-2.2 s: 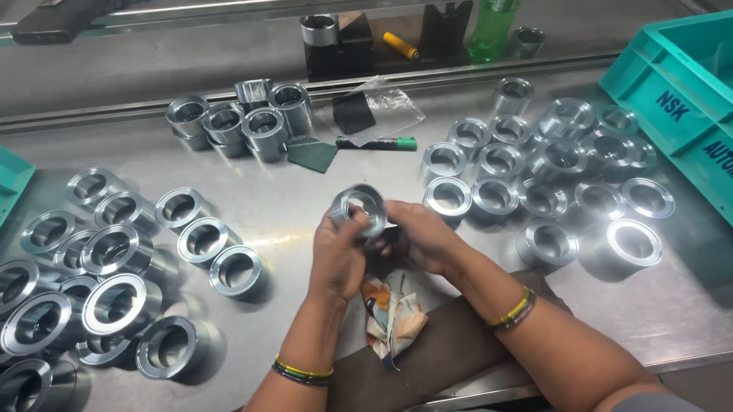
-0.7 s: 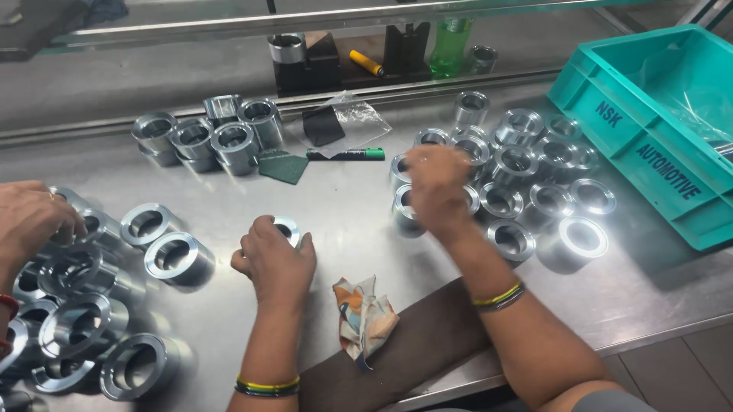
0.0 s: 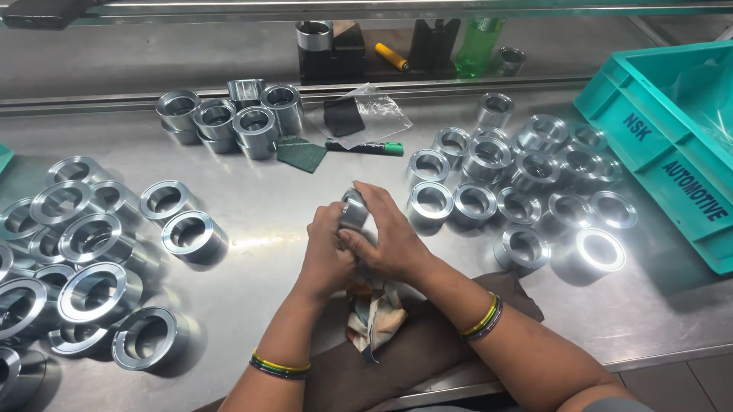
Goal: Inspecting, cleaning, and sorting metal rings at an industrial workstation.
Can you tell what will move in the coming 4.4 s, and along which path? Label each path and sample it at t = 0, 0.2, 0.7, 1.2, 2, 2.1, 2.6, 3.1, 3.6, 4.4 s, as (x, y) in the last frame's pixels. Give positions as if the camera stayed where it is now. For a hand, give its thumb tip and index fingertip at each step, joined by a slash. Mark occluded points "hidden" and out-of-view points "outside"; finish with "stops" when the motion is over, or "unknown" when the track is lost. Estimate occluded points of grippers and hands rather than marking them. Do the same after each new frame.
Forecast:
shiny steel ring: (355, 209) (366, 217) (362, 212) (364, 215) (335, 232) (355, 196) (434, 152) stops
shiny steel ring: (191, 238) (191, 238) (191, 238) (191, 238) (191, 238) (191, 238) (295, 220) (339, 202) (349, 210) (352, 200)
left hand: (356, 237)/(352, 210) (359, 252)/(359, 209) (362, 246)/(359, 211) (364, 243)/(358, 208) (294, 199)/(301, 211) (282, 206)/(239, 197) (319, 227)/(300, 226) (349, 231)/(342, 195) (360, 238)/(356, 202) (361, 234)/(352, 194)
right hand: (343, 236)/(357, 182) (374, 189)/(351, 207) (357, 216)/(355, 186) (377, 193)/(353, 198) (356, 238)/(352, 229) (372, 221)/(370, 209) (407, 177)/(403, 160) (340, 223)/(352, 175) (360, 198)/(349, 190) (356, 208)/(347, 186)

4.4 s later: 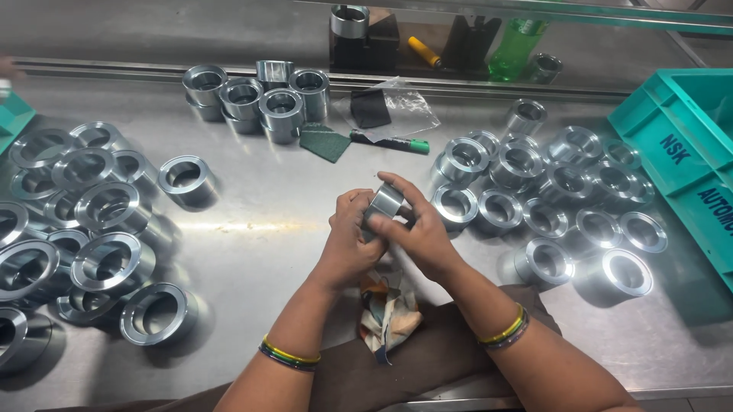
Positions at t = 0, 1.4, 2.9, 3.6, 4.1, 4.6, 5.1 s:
shiny steel ring: (387, 203) (347, 197) (370, 198) (378, 208) (327, 190) (332, 190) (299, 185)
patterned cloth rag: (389, 316) (412, 211) (380, 298) (380, 298) (355, 306) (386, 218) (395, 284)
left hand: (384, 237)/(379, 195) (361, 218)/(354, 201) (380, 227)/(372, 184) (380, 235)/(382, 193) (348, 206)/(335, 181) (347, 209)/(339, 177) (332, 194)/(305, 169)
right hand: (386, 210)/(376, 187) (406, 231)/(401, 227) (398, 184)/(364, 184) (401, 180)/(369, 194) (373, 310)/(348, 280) (377, 178)/(378, 179) (339, 174)/(329, 141)

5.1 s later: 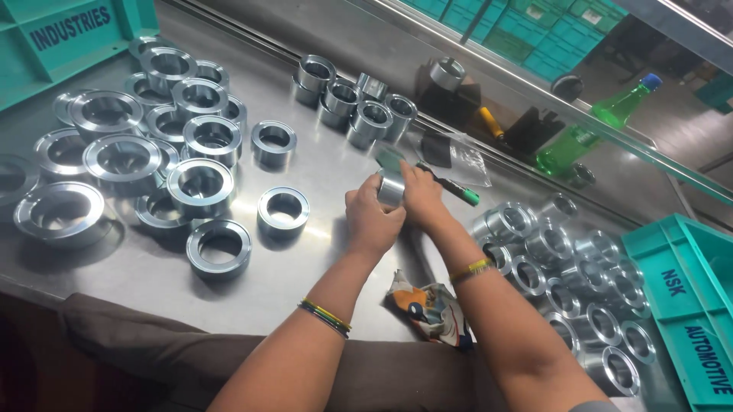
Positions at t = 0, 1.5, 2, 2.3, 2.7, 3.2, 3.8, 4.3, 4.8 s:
shiny steel ring: (391, 189) (422, 233) (419, 235) (427, 215) (437, 223) (440, 234) stops
green scouring pad: (391, 160) hidden hidden (449, 228) (419, 178) stops
left hand: (400, 210)/(385, 179) (421, 251)/(429, 231) (425, 247)/(430, 230) (433, 242)/(435, 213) (432, 249)/(437, 217) (433, 258)/(438, 224) (436, 262)/(441, 221) stops
right hand: (400, 196)/(402, 165) (424, 213)/(414, 187) (426, 213)/(414, 186) (477, 203)/(469, 192) (475, 221)/(442, 218) (464, 229)/(438, 222) (463, 231)/(440, 221) (472, 224)/(435, 224) (466, 228)/(439, 229)

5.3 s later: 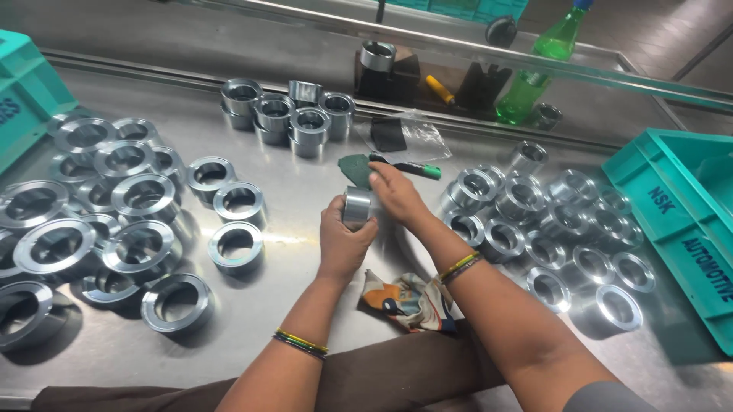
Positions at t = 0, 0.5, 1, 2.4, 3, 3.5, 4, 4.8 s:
shiny steel ring: (357, 206) (368, 217) hidden (397, 224) (376, 223) (498, 231) (512, 236) (512, 236)
shiny steel ring: (238, 205) (238, 205) (238, 205) (238, 205) (238, 205) (241, 200) (370, 212) (397, 228)
green scouring pad: (356, 169) (416, 209) hidden (417, 204) stops
left hand: (375, 220)/(365, 203) (373, 236)/(365, 207) (396, 273)/(396, 244) (395, 254)/(392, 212) (345, 203)/(362, 216) (305, 209)/(254, 193) (381, 223)/(372, 215) (407, 247)/(401, 232)
right hand: (374, 180)/(370, 166) (429, 202)/(424, 194) (380, 220)/(374, 197) (409, 219)/(396, 205) (404, 219)/(391, 224) (477, 249)/(494, 236) (426, 221)/(425, 212) (416, 217)/(392, 235)

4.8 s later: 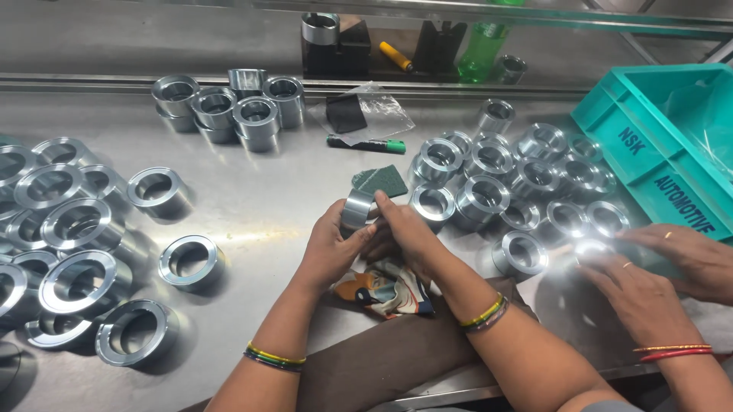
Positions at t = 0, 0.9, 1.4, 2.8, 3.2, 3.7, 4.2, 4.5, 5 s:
shiny steel ring: (360, 211) (339, 215) (348, 217) (327, 201) (336, 200) (365, 212) (358, 209) (356, 207) (328, 208)
green scouring pad: (379, 182) (392, 177) hidden (369, 202) (346, 165) stops
left hand: (374, 229)/(366, 213) (356, 237)/(341, 223) (353, 232)/(356, 212) (348, 216)/(340, 194) (350, 224)/(349, 204) (369, 241)/(364, 199) (363, 240)/(356, 199) (363, 237)/(355, 196) (303, 196)/(318, 207)
right hand: (381, 195)/(361, 217) (418, 169)/(409, 163) (343, 169)/(336, 171) (389, 182)/(382, 171) (378, 188)/(357, 193) (377, 208)/(362, 192) (367, 214)/(358, 187) (366, 214)/(358, 185) (370, 199)/(347, 216)

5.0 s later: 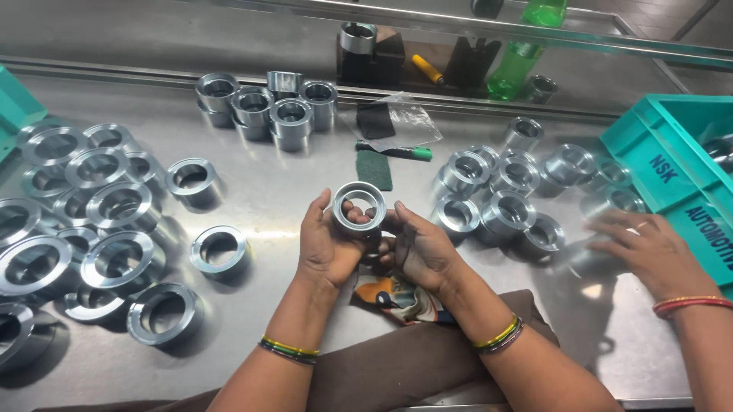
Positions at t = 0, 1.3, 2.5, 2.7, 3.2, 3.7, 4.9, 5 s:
shiny steel ring: (359, 208) (463, 209) stops
shiny steel ring: (220, 253) (310, 207) (384, 209) (383, 209) (345, 205) (342, 201) (326, 191) (325, 188)
patterned cloth rag: (396, 299) (396, 299) (396, 299) (396, 299) (354, 316) (408, 228) (379, 232) (379, 231)
left hand: (334, 195)/(348, 207) (334, 222)/(316, 220) (380, 238)/(382, 213) (381, 237)/(384, 213) (369, 211)/(354, 204) (370, 211)/(350, 202) (350, 213)/(320, 187) (345, 210)/(322, 189)
right hand: (399, 203)/(375, 219) (377, 224)/(377, 220) (406, 199)/(375, 210) (406, 201)/(377, 210) (372, 318)/(353, 291) (424, 192)/(410, 199) (379, 263)/(372, 226) (379, 263)/(372, 227)

